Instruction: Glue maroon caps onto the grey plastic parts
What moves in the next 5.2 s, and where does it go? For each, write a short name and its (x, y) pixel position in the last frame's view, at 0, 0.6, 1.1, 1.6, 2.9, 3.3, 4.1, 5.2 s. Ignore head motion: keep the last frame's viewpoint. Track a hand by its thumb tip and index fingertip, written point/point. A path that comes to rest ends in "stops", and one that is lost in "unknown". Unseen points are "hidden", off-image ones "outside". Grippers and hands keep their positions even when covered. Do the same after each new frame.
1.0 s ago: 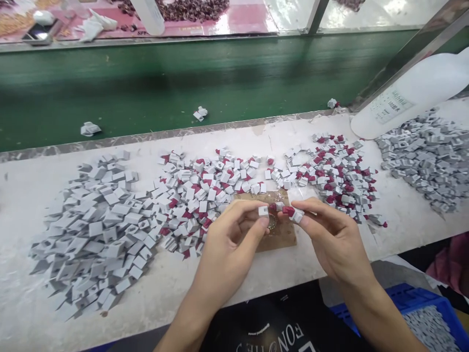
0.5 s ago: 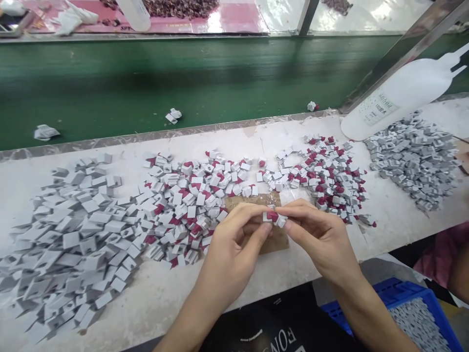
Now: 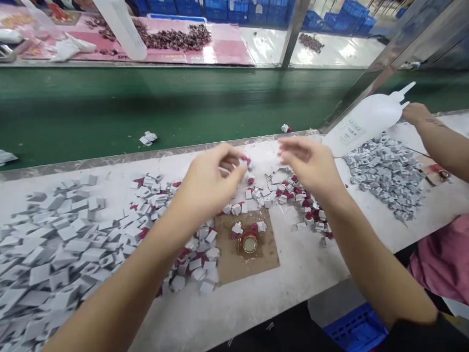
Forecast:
grey plastic part with maroon tip: (245, 162) (232, 129) outside stops
small grey plastic block: (240, 162) (131, 163) outside stops
grey plastic part with maroon tip: (286, 128) (248, 148) hidden hidden (255, 246) (260, 239) (270, 242) (211, 133)
small grey plastic block: hidden hidden hidden outside (223, 248) (243, 239) (257, 242) (202, 133)
grey plastic part with maroon tip: hidden hidden hidden (278, 134) (278, 134) (278, 134) (278, 134) (237, 133)
left hand: (244, 169)/(249, 163) (234, 135)/(230, 130) (85, 251)/(76, 245) (112, 257)/(108, 251) (237, 242)/(241, 239) (252, 237)/(258, 234) (259, 247)/(271, 240) (210, 140)/(213, 135)
right hand: (281, 154)/(272, 142) (254, 146)/(255, 147) unknown

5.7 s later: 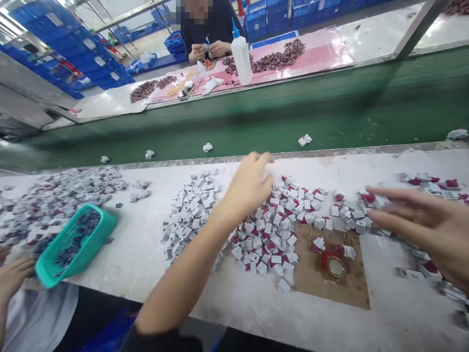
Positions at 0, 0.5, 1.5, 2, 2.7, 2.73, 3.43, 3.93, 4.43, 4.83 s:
grey plastic part with maroon tip: (370, 199) (378, 266) (357, 270) (385, 259) (393, 261) (395, 259) (323, 138) (301, 149) stops
small grey plastic block: hidden (214, 186) (315, 275) (340, 251) (372, 255) (373, 253) (318, 181) (296, 151) stops
grey plastic part with maroon tip: (458, 134) (458, 134) (458, 134) (458, 134) (458, 134) (458, 134) (349, 138) (390, 259) (379, 262) (371, 265)
small grey plastic block: hidden hidden hidden hidden hidden hidden hidden hidden (222, 203) (225, 193)
left hand: (268, 173)/(276, 163) (223, 188)/(219, 187) (305, 262)/(306, 273) (329, 253)/(332, 249) (354, 256)/(363, 256) (353, 254)/(361, 253) (322, 130)/(314, 129) (301, 170)/(305, 159) (223, 207)/(226, 204) (231, 198)/(231, 195)
right hand: (365, 207)/(368, 194) (377, 277)/(376, 263) (357, 278)/(348, 266) (376, 262)/(371, 247) (360, 261)/(358, 251) (361, 259)/(357, 249) (339, 140)/(333, 137) (385, 259)/(378, 248) unknown

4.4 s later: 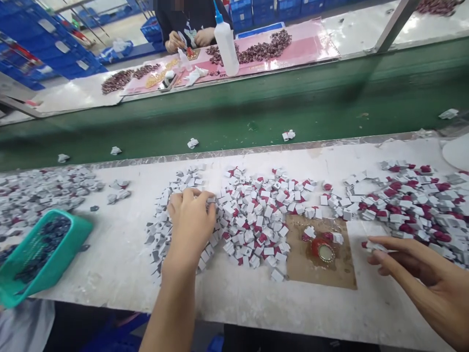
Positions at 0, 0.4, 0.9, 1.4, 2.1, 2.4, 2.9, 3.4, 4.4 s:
grey plastic part with maroon tip: (368, 246) (361, 249) (349, 255) (359, 256) (372, 243) (362, 242) (320, 142) (311, 142) (282, 143)
small grey plastic block: (211, 200) (211, 188) (249, 222) (323, 286) (346, 238) (343, 238) (310, 141) (303, 142) (277, 145)
grey plastic part with maroon tip: (449, 113) (449, 113) (449, 113) (449, 113) (449, 113) (449, 113) (449, 113) (373, 112) (358, 268)
left hand: (212, 203)/(215, 201) (220, 193)/(220, 191) (315, 292)/(317, 296) (312, 285)/(327, 281) (349, 244)/(354, 239) (344, 244)/(352, 241) (313, 150)/(316, 145) (313, 130)/(316, 123) (209, 221)/(215, 209)

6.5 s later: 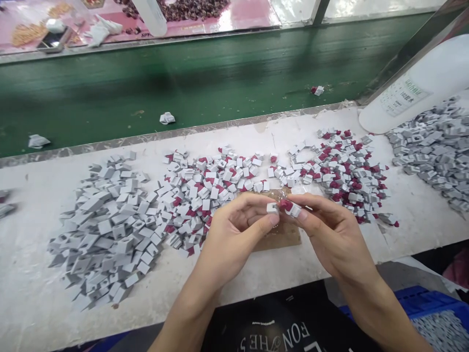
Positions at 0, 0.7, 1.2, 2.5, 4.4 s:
grey plastic part with maroon tip: (291, 207) (279, 189) (266, 167) (260, 153) (170, 124)
small grey plastic block: (272, 207) (266, 187) (257, 171) (253, 158) (166, 128)
grey plastic part with maroon tip: (317, 90) (317, 90) (317, 90) (317, 90) (286, 228)
left hand: (286, 211)/(282, 208) (281, 198)/(283, 197) (279, 184)/(275, 181) (262, 163)/(265, 155) (193, 202)/(173, 211)
right hand: (294, 208)/(287, 199) (280, 192)/(270, 185) (276, 178)/(269, 171) (274, 157)/(264, 149) (294, 232)/(286, 229)

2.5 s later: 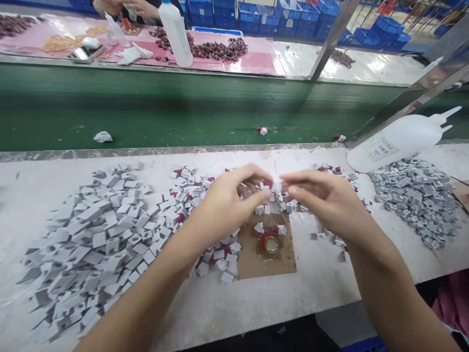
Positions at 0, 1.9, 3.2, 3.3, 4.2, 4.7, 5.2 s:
grey plastic part with maroon tip: (275, 186) (90, 153) stops
small grey plastic block: (265, 187) (83, 151) stops
grey plastic part with maroon tip: (262, 130) (290, 254) (308, 240) (308, 240) (235, 153) (256, 140) (240, 139)
small grey plastic block: hidden (193, 219) (290, 235) (291, 235) (226, 154) (231, 147) (236, 142)
grey plastic part with maroon tip: (340, 138) (340, 138) (340, 138) (340, 138) (255, 140) (270, 177) (305, 247)
left hand: (271, 191)/(274, 184) (205, 221)/(183, 228) (296, 242)/(294, 234) (297, 242)/(295, 234) (231, 157)/(232, 152) (262, 140)/(256, 135) (121, 221)/(134, 212)
right hand: (283, 187)/(274, 179) (295, 258)/(288, 255) (307, 241)/(305, 232) (306, 241)/(306, 232) (252, 141)/(249, 135) (268, 168)/(270, 172) (309, 258)/(305, 245)

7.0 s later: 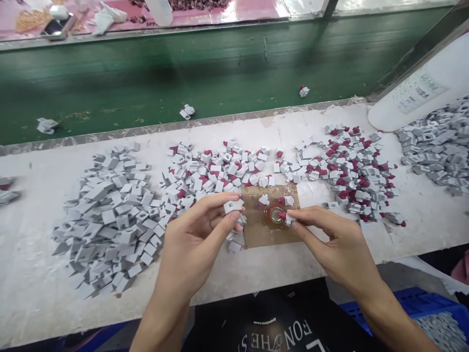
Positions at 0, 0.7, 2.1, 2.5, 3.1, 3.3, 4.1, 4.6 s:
grey plastic part with maroon tip: (287, 217) (298, 203) (207, 90) stops
small grey plastic block: (234, 206) (282, 203) (202, 94) stops
grey plastic part with maroon tip: (304, 92) (304, 92) (302, 163) (301, 181) (299, 210) (292, 213) (287, 216) (310, 207)
small grey plastic block: hidden hidden hidden hidden (145, 157) (175, 189) (265, 260) (265, 226)
left hand: (240, 209)/(240, 200) (289, 207)/(291, 202) (211, 132)/(212, 127) (132, 172)/(138, 166) (146, 158)/(145, 158) (176, 186)/(179, 185) (270, 263)/(281, 258) (273, 230)/(279, 222)
right hand: (293, 221)/(283, 218) (304, 210)/(302, 200) (313, 158)/(308, 159) unknown

